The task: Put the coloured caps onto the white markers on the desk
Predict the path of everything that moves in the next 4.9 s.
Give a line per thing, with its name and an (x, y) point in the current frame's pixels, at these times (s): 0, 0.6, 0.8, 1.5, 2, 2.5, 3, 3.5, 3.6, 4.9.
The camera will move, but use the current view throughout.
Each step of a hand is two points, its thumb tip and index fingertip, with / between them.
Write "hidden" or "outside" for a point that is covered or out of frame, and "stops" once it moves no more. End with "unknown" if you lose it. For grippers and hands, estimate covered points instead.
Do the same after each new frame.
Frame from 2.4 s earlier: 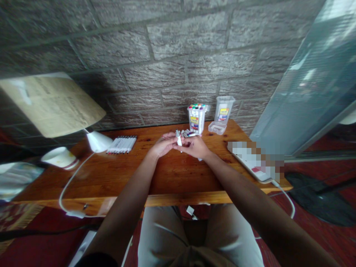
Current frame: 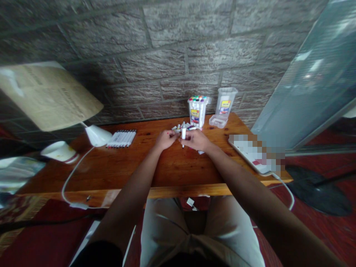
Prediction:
white dual-tip marker: (184, 133) (188, 130) (188, 130) (188, 130) (189, 129) (183, 138) (186, 132) (183, 135) (186, 131) (191, 130)
left hand: (178, 134)/(175, 140) (179, 134)/(176, 140) (179, 133)/(176, 137) (179, 135)/(178, 133) (180, 136)/(178, 134) stops
right hand: (181, 140)/(184, 143) (185, 135)/(188, 139) (184, 132)/(189, 137) (184, 131)/(189, 137) (184, 130)/(188, 136) (179, 141)/(185, 145) (183, 137)/(187, 141) (180, 140)/(184, 143) (183, 137)/(187, 141) (185, 126)/(187, 132)

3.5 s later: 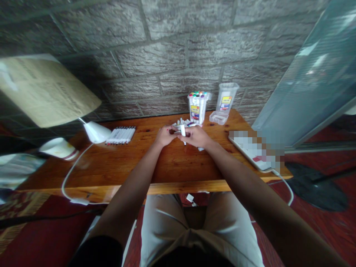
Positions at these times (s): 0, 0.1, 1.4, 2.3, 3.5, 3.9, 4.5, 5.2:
white dual-tip marker: (183, 131) (186, 128) (191, 127) (190, 126) (188, 125) (188, 125) (210, 117) hidden
right hand: (180, 137)/(184, 140) (182, 133)/(187, 137) (184, 122)/(186, 129) (184, 123)/(185, 131) (182, 125)/(183, 128) (182, 125)/(186, 131) (205, 110)/(208, 118) unknown

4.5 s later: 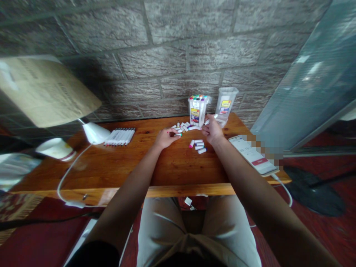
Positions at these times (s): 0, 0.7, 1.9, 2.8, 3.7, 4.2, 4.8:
white dual-tip marker: (210, 120) hidden (187, 134) stops

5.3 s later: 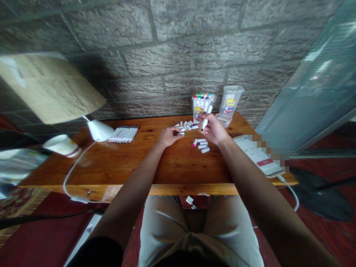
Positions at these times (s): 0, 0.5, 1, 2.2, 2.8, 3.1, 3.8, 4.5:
white dual-tip marker: (206, 118) (209, 118) (204, 122) (195, 129) (210, 121) (205, 123) (212, 140) (222, 165)
right hand: (199, 115)/(201, 117) (210, 103)/(205, 119) (198, 112)/(199, 123) (186, 123)/(191, 130) (206, 112)/(208, 121) (201, 116)/(202, 122) unknown

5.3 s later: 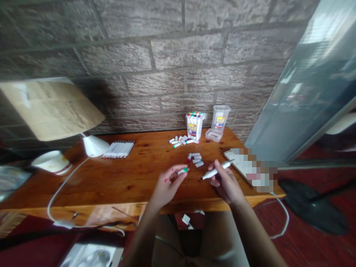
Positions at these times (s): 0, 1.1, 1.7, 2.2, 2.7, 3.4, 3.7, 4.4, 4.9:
white dual-tip marker: (216, 171) (204, 178) (202, 177) (204, 175) (207, 173) (201, 173) (200, 173) (210, 168) (212, 167)
white cap with green end: (184, 171) (175, 172) (177, 173) (178, 172) (177, 172) (177, 174) (177, 173) (177, 169) (176, 169)
left hand: (185, 172)/(185, 165) (173, 168)/(170, 169) (178, 173)/(174, 169) (178, 173)/(173, 168) (176, 172)/(171, 169) (179, 174)/(174, 170) (180, 176)/(174, 170) (176, 171)/(173, 166) (177, 172)/(176, 162)
right hand: (215, 161)/(210, 170) (196, 177)/(191, 173) (193, 176)/(189, 171) (195, 171)/(192, 168) (198, 170)/(197, 167) (195, 173)/(190, 179) (193, 174)/(190, 181) (201, 166)/(198, 172) (205, 163)/(200, 165)

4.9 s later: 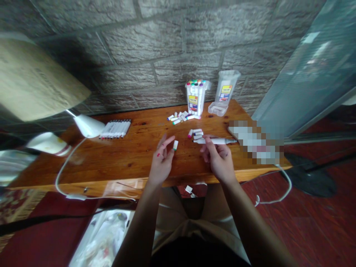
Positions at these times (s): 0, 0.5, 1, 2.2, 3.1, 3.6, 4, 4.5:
white dual-tip marker: (215, 141) (222, 139) (225, 137) (203, 147) (201, 151) (200, 151) (201, 151) (200, 158)
white cap with green end: (175, 145) (192, 141) stops
white cap with blue end: (201, 140) (201, 140) (202, 139) (178, 142) (171, 147) (173, 143) (173, 147) (177, 145)
left hand: (177, 149)/(175, 138) (186, 152)/(187, 147) (198, 145)/(199, 141) (176, 145)/(177, 141) (169, 146)/(179, 137) (173, 145)/(177, 136) (172, 146)/(180, 140) (175, 145)/(179, 139)
right hand: (207, 137)/(202, 140) (217, 135)/(212, 135) (221, 133)/(217, 133) (198, 141)/(196, 151) (197, 143)/(195, 139) (196, 144)/(198, 136) (199, 142)/(198, 141) (195, 146)/(190, 144)

